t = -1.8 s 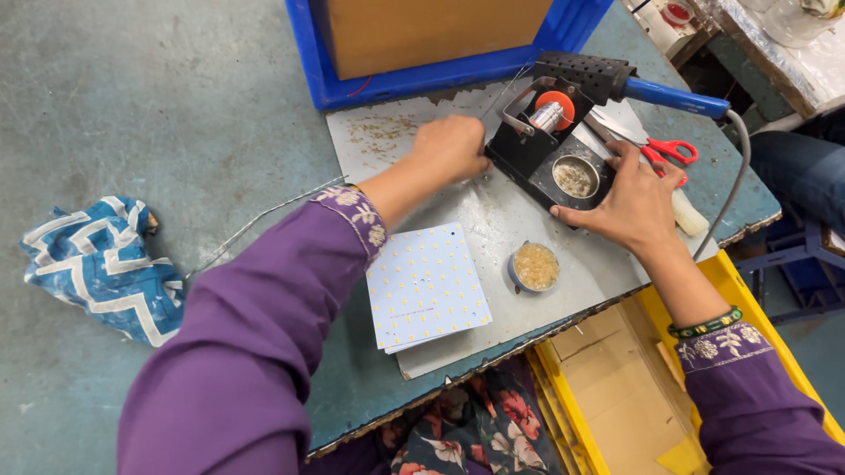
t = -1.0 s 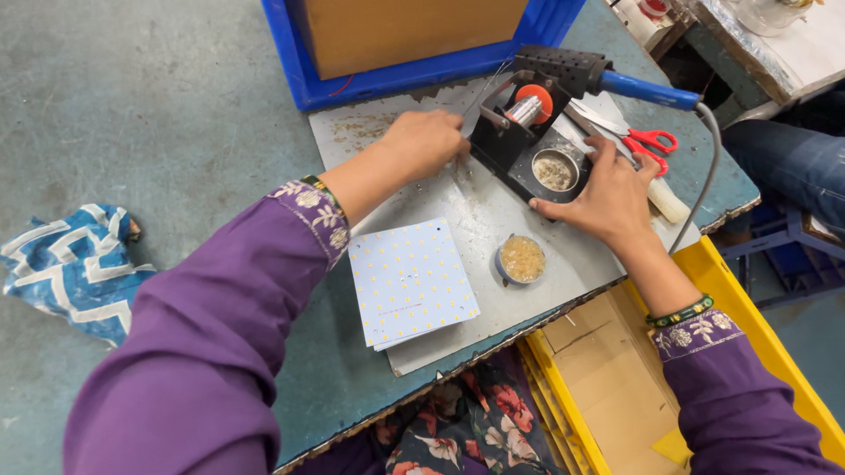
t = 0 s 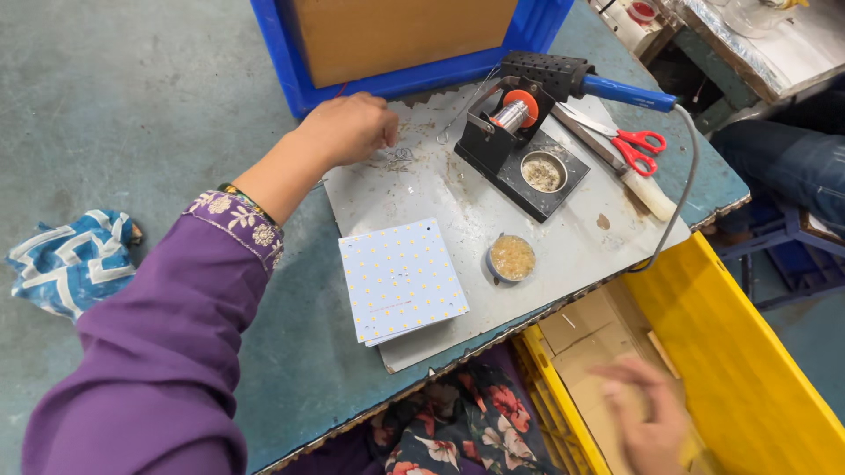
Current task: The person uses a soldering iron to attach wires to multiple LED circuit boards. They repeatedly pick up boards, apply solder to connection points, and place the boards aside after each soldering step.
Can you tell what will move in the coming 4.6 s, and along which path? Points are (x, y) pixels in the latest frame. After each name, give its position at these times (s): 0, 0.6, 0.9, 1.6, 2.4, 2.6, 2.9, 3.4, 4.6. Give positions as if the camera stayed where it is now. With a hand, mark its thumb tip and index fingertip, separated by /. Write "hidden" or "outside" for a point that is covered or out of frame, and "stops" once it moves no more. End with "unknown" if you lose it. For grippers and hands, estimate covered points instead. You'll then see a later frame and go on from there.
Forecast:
white square LED board: (401, 278) (401, 278) (401, 278) (401, 278) (401, 278) (401, 278) (401, 278) (401, 278) (376, 281)
stack of white LED boards: (404, 285) (404, 285) (404, 285) (404, 285) (404, 285) (404, 285) (404, 285) (404, 285) (378, 289)
left hand: (380, 147)/(385, 144) (323, 143)/(330, 137) (309, 182)/(306, 175) (390, 177)/(414, 184) (405, 185)/(399, 175) (412, 189)/(404, 174) (361, 173)/(353, 170) outside (320, 306)/(311, 263)
right hand: (606, 383)/(621, 358) (576, 380)/(584, 365) (548, 377)/(553, 362) (560, 399)/(564, 382) (555, 409)/(559, 390) (560, 410)/(564, 391) (579, 419)/(581, 401) (502, 428)/(496, 406) (432, 289)/(415, 250)

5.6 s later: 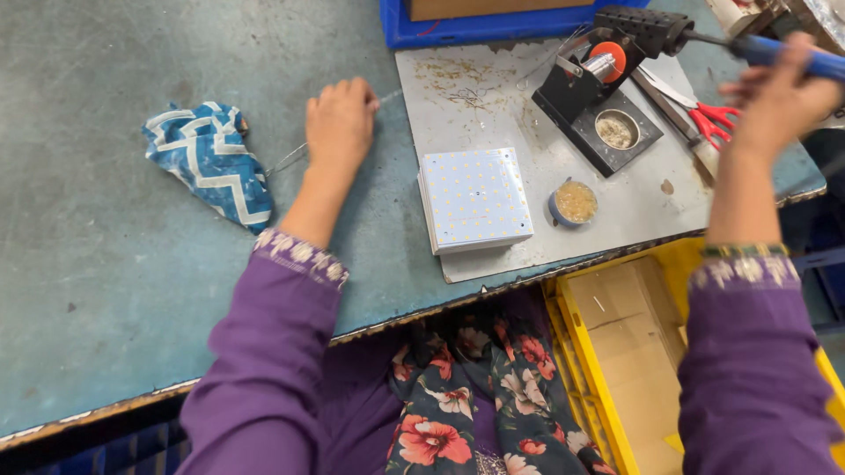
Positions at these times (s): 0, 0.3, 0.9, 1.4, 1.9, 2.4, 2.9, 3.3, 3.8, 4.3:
blue soldering iron: (766, 51) (797, 200) (645, 197) (632, 189) (622, 185) (632, 190) (615, 184) (609, 186) (620, 185) (605, 185)
length of solder wire: (298, 150) (410, 180) (460, 188) (455, 186) (455, 185) (454, 180) (455, 188) (457, 188) (444, 179) (444, 181)
left hand: (377, 98)/(369, 93) (428, 168)/(423, 165) (451, 188)/(444, 181) (443, 185)/(437, 178) (444, 184)/(438, 180) (439, 181)/(433, 176) (443, 188)/(435, 182) (447, 188)/(439, 183) (432, 181)/(423, 174) (431, 183)/(423, 178)
right hand: (801, 37)/(789, 50) (827, 209)/(803, 208) (708, 207)/(685, 194) (702, 196)/(669, 185) (692, 193)/(661, 177) (705, 200)/(667, 185) (681, 190)/(654, 173) (674, 192)/(649, 177) (687, 192)/(660, 174) (665, 188)/(646, 178)

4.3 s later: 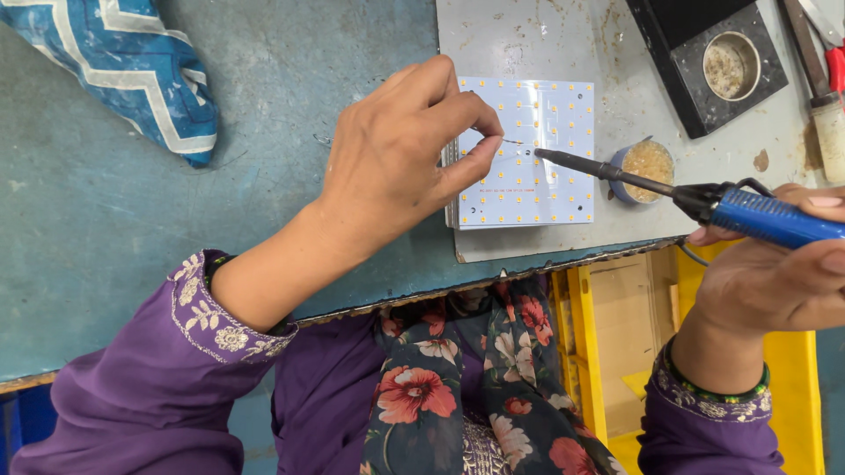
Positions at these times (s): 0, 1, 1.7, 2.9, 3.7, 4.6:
blue soldering iron: (729, 208) (723, 198) (716, 199) (717, 216) (722, 214) (749, 219)
length of solder wire: (504, 140) (505, 150) (502, 152) (506, 150) (510, 158) (511, 137)
left hand: (489, 142)/(481, 134) (492, 152)/(482, 142) (491, 153)/(482, 143) (495, 147)/(483, 140) (500, 158)/(489, 149) (501, 140)/(490, 131)
right hand: outside/(789, 214) (844, 244)/(786, 207) (836, 243)/(786, 204) (839, 269)/(793, 221) (843, 268)/(800, 222) outside/(809, 218)

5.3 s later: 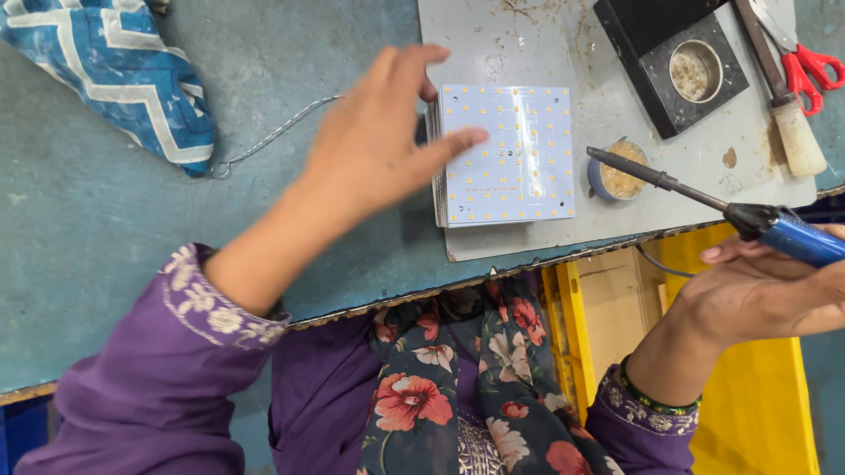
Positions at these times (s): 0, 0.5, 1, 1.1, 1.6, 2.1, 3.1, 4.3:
blue soldering iron: (768, 230) (783, 241) (765, 225) (768, 225) (747, 212) (733, 208) (696, 199) (706, 199)
length of solder wire: (301, 113) (301, 113) (362, 93) (357, 91) (458, 116) (482, 104) (478, 122) (466, 98)
white square LED board: (508, 153) outside (317, 4) stops
left hand: (465, 135)/(435, 57) outside (353, 96)/(346, 71) (348, 92)/(341, 76) (465, 102)/(446, 91) (476, 111)/(454, 102) (476, 128)/(458, 114) (468, 102)/(446, 95)
right hand: outside/(796, 237) outside/(799, 253) outside/(794, 234) outside/(801, 233) (844, 261)/(796, 223) (831, 249)/(785, 215) (789, 229)/(759, 204) (808, 229)/(770, 203)

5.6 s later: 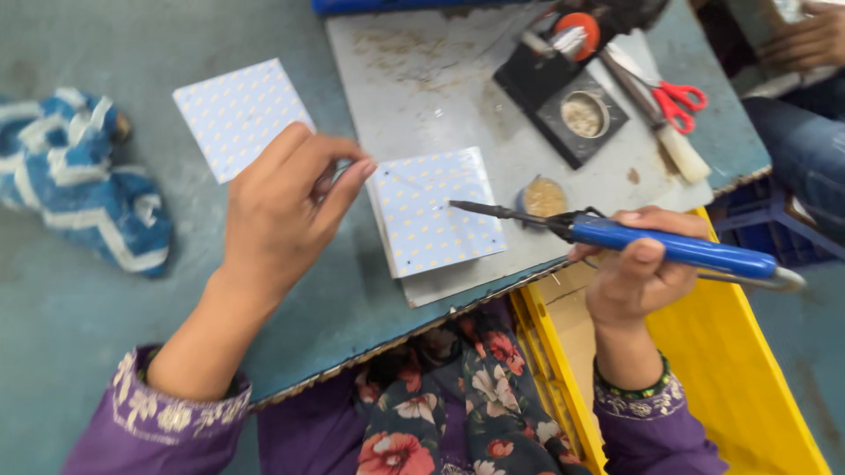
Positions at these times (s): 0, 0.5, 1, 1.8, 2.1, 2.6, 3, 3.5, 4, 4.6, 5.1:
blue soldering iron: (618, 236) (636, 208) (610, 203) (582, 212) (578, 219) (595, 213) (601, 207) (594, 213) (597, 214) (651, 223) (635, 212)
length of solder wire: (379, 169) (382, 199) (385, 206) (388, 203) (387, 203) (370, 185) (398, 194) (405, 197) (398, 190) hidden hidden
white square LED board: (437, 210) (437, 210) (437, 210) (437, 210) (437, 210) (437, 210) (437, 210) (437, 210) (437, 210) (410, 195) (219, 147)
left hand: (368, 169)/(355, 162) (372, 206)/(362, 196) (379, 210)/(369, 203) (382, 207)/(369, 202) (381, 207)/(369, 204) (363, 190)/(354, 185) (389, 198)/(379, 194) (399, 201)/(387, 198) (385, 186)/(375, 184) (379, 162)/(351, 126) (155, 64)/(122, 54)
right hand: (652, 251)/(643, 223) (703, 216)/(666, 204) (681, 209)/(653, 197) (634, 222)/(624, 198) (627, 236)/(625, 205) (661, 233)/(650, 200) (673, 224)/(658, 197) (653, 228)/(646, 199) (661, 234)/(653, 201) (734, 248)/(704, 215) (710, 234)/(683, 205)

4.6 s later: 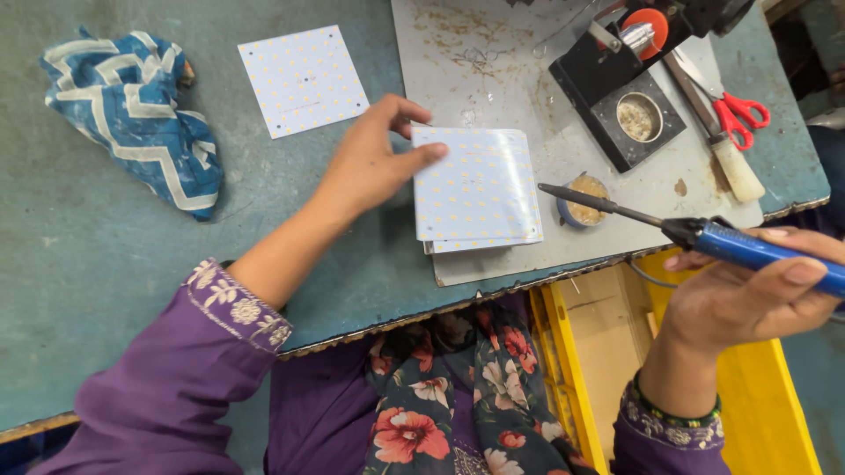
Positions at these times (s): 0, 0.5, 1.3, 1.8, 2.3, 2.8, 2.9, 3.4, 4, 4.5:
blue soldering iron: (716, 240) (700, 227) (652, 217) (649, 215) (650, 217) (644, 220) (645, 220) (665, 222) (649, 234) (647, 232)
length of solder wire: hidden hidden (466, 175) (461, 179) (462, 178) (465, 180) (461, 168) (462, 181) (471, 193) (471, 195)
white square LED board: (471, 182) (315, 109) stops
left hand: (439, 150)/(416, 112) (248, 36)/(221, 24) (461, 177)/(449, 170) (455, 181)/(441, 174) (456, 181)/(444, 175) (458, 179)/(446, 173) (453, 167)/(439, 160) (455, 181)/(442, 174) (465, 196)/(453, 186) (463, 194)/(453, 186)
right hand: (809, 275)/(775, 240) (784, 256)/(753, 226) (721, 234)/(705, 210) (721, 232)/(710, 207) (720, 233)/(709, 208) (711, 236)/(704, 211) (710, 237)/(704, 211) (751, 244)/(729, 214) (720, 253)/(711, 227) (715, 254)/(710, 226)

